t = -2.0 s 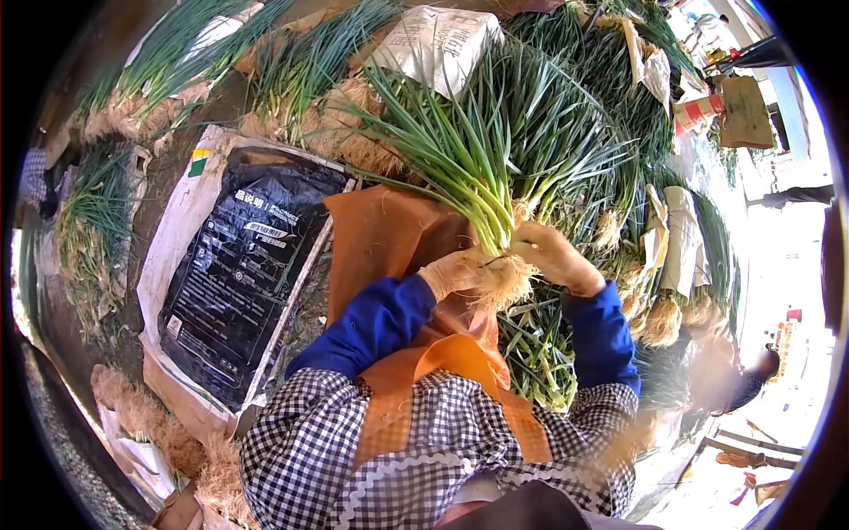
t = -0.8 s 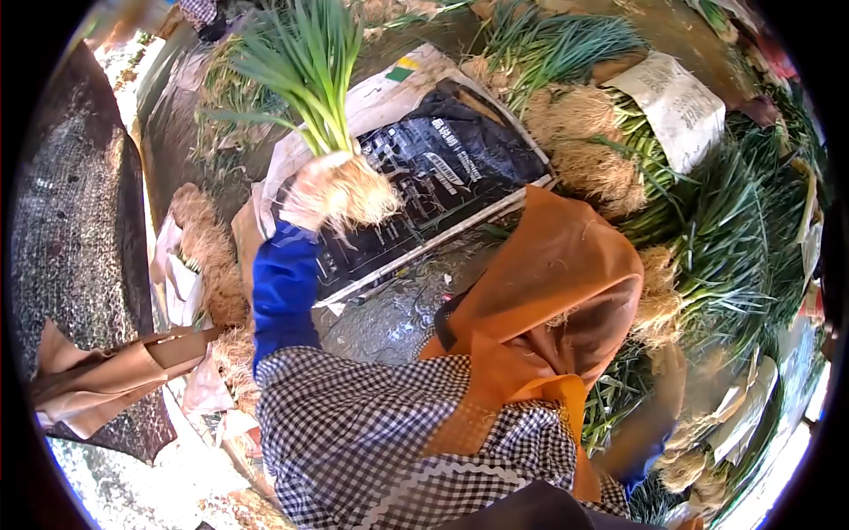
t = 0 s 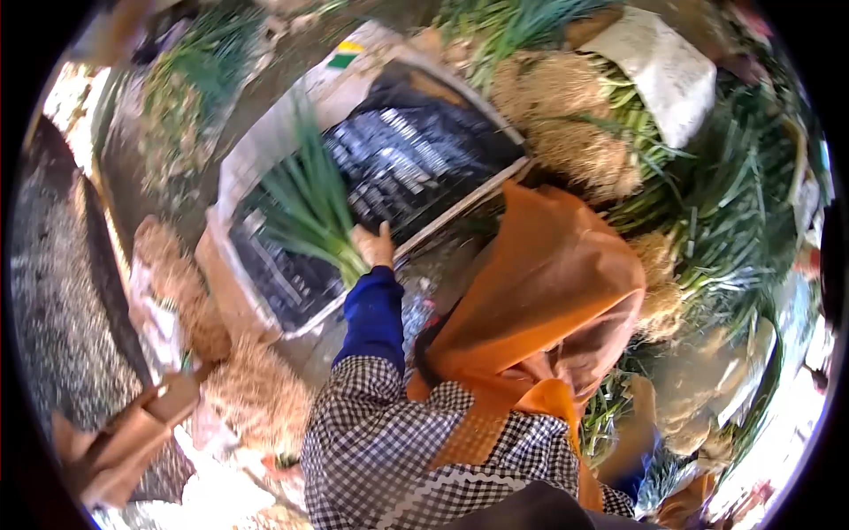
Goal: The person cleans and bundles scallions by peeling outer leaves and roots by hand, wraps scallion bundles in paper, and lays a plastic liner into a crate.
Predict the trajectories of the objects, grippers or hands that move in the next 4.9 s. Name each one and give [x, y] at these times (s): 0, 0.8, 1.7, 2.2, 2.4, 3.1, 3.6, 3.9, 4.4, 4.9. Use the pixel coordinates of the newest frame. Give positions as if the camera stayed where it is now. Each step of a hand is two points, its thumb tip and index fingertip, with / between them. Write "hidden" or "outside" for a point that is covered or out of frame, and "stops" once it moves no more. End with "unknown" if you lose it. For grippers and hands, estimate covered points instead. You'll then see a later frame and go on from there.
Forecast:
bunch of scallions: [325, 228] [426, 315] stops
bunch of scallions: hidden hidden [685, 333] [685, 337] [679, 329] [698, 288] [674, 294] [680, 301] stops
left hand: [388, 224]/[358, 224] [471, 250]/[472, 236] [641, 353]/[642, 352] [642, 361]/[638, 356] [643, 360]/[640, 360] [666, 341]/[663, 341] [634, 366]/[636, 357] [641, 367]/[642, 361] [648, 364]/[648, 352] [643, 351]/[643, 344]
right hand: [637, 375]/[628, 382] [683, 291]/[677, 296] [664, 361]/[655, 368] [669, 369]/[663, 375] [652, 420]/[647, 425] [685, 344]/[680, 338] [690, 329]/[688, 340] [674, 341]/[663, 353] [683, 346]/[672, 342] [675, 404]/[666, 407]

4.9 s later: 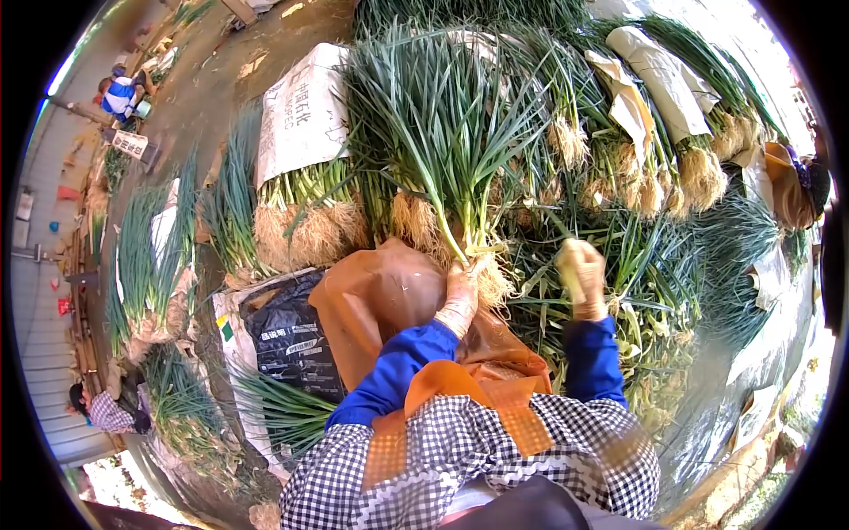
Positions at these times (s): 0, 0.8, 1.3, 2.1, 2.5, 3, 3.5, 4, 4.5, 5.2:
bunch of scallions: [458, 205] [456, 203] [457, 206] [456, 205] [456, 203] [453, 208] [426, 171] [333, 173] [433, 215] [433, 218]
left hand: [482, 261]/[481, 255] [470, 259]/[479, 254] [483, 272]/[480, 256] [469, 266]/[477, 262] [470, 278]/[478, 275] [464, 274]/[471, 269] [429, 226]/[445, 218] [363, 224]/[368, 216] [458, 264]/[464, 255] [464, 269]/[468, 262]
right hand: [556, 245]/[557, 256] [644, 283]/[659, 271] [477, 247]/[496, 260] [539, 276]/[538, 273] [455, 234]/[447, 244] [561, 278]/[569, 280] [449, 235]/[461, 234] [443, 206]/[454, 212] [563, 264]/[575, 268] [593, 273]/[599, 268]

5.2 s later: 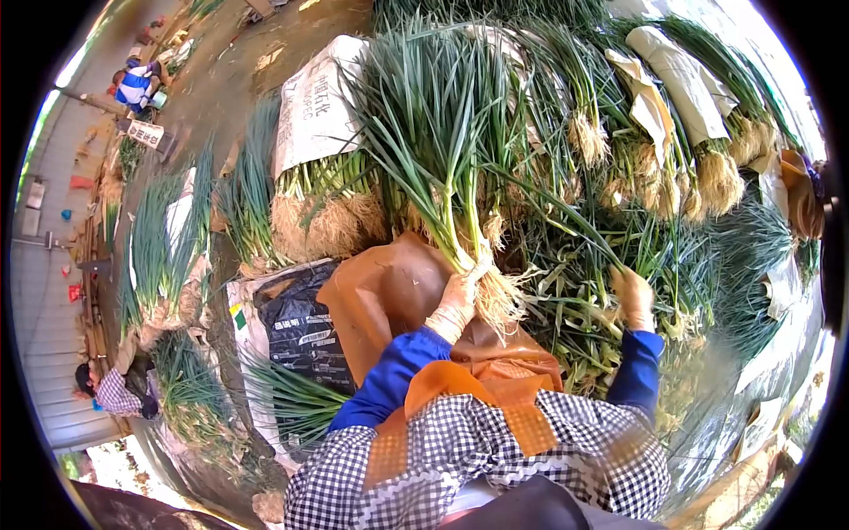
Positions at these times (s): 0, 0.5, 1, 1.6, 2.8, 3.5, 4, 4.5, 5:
bunch of scallions: [454, 212] [458, 210] [444, 193] [442, 193] [450, 215] stops
left hand: [484, 265]/[488, 257] [476, 262]/[486, 261] [459, 251]/[467, 238] [459, 258]/[471, 243] [484, 272]/[490, 260] [482, 268]/[484, 258] [478, 267]/[484, 255] [467, 263]/[481, 253] [479, 274]/[479, 263]
right hand: [612, 274]/[617, 270] [484, 241]/[492, 247] [501, 228]/[507, 232] [495, 291]/[504, 287] [581, 262]/[589, 270] [549, 298]/[552, 306] [466, 211]/[471, 199] [582, 271]/[585, 268] [473, 219]/[479, 221]

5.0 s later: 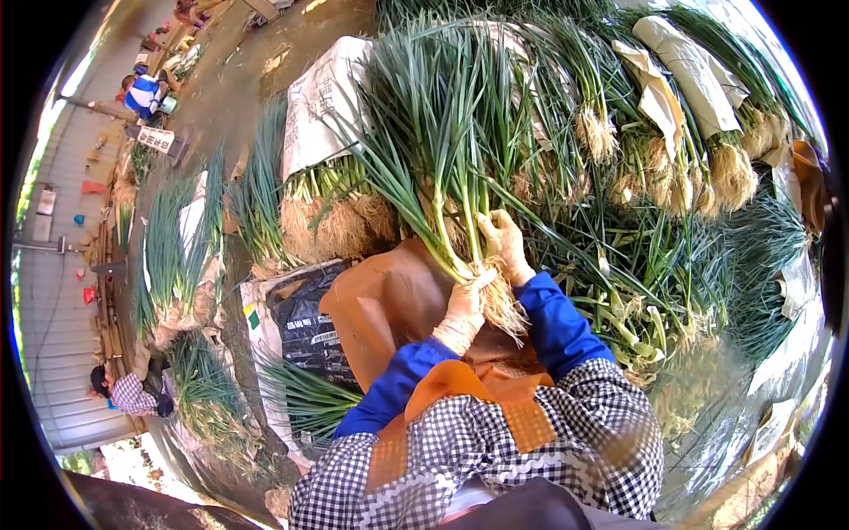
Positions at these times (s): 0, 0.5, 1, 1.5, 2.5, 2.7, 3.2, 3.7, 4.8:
left hand: [487, 275]/[487, 264] [474, 266]/[476, 256] [478, 266]/[478, 253] [464, 259]/[469, 249] [475, 263]/[481, 251] [466, 260]/[468, 249] [468, 255]/[479, 251] [469, 262]/[482, 254] [488, 275]/[495, 269]
right hand: [480, 218]/[487, 221] [506, 212]/[487, 217] [501, 197]/[488, 192] [537, 322]/[545, 317] [529, 258]/[529, 240] [479, 252]/[484, 252] [480, 228]/[477, 234] [492, 220]/[493, 222] [505, 253]/[494, 244]

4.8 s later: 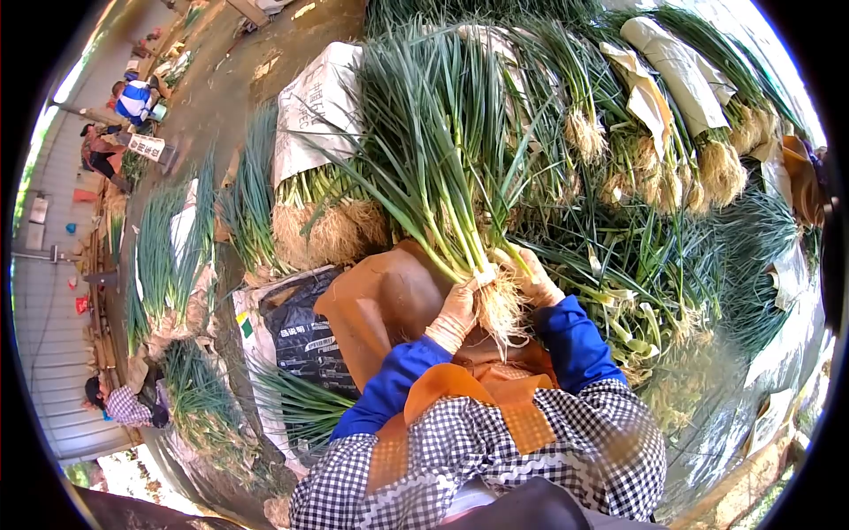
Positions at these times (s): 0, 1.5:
right hand: [501, 253]/[489, 244] [594, 270]/[596, 285]

